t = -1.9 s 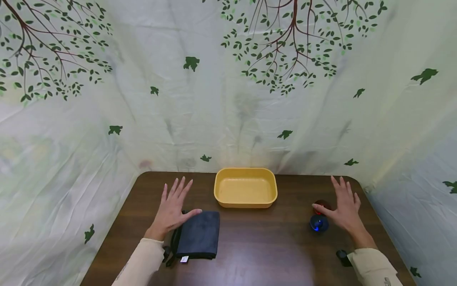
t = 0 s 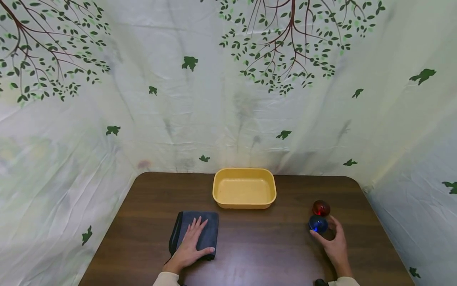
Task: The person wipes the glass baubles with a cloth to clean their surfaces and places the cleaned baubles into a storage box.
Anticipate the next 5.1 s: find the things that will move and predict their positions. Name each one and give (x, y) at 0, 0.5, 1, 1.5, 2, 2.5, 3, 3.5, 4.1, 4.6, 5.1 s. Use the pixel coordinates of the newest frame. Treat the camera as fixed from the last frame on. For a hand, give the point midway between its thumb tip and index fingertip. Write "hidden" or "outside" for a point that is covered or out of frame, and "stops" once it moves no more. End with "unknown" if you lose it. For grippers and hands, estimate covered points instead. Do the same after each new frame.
dark gray cloth: (196, 234) (196, 234) (196, 234) (195, 232) (196, 230) (195, 228) (193, 227) (190, 221) (194, 220) (198, 213) (207, 208)
blue glass bauble: (318, 224) (318, 224) (317, 224) (317, 224) (318, 225) (318, 224) (318, 225) (305, 221) (280, 216) (260, 210) (239, 207)
left hand: (204, 234) (206, 237) (207, 238) (204, 236) (204, 233) (202, 233) (197, 228) (189, 223) (186, 218) (190, 213) (199, 208)
right hand: (315, 223) (311, 224) (311, 223) (311, 223) (312, 223) (312, 223) (311, 223) (299, 219) (275, 214) (254, 210) (234, 207)

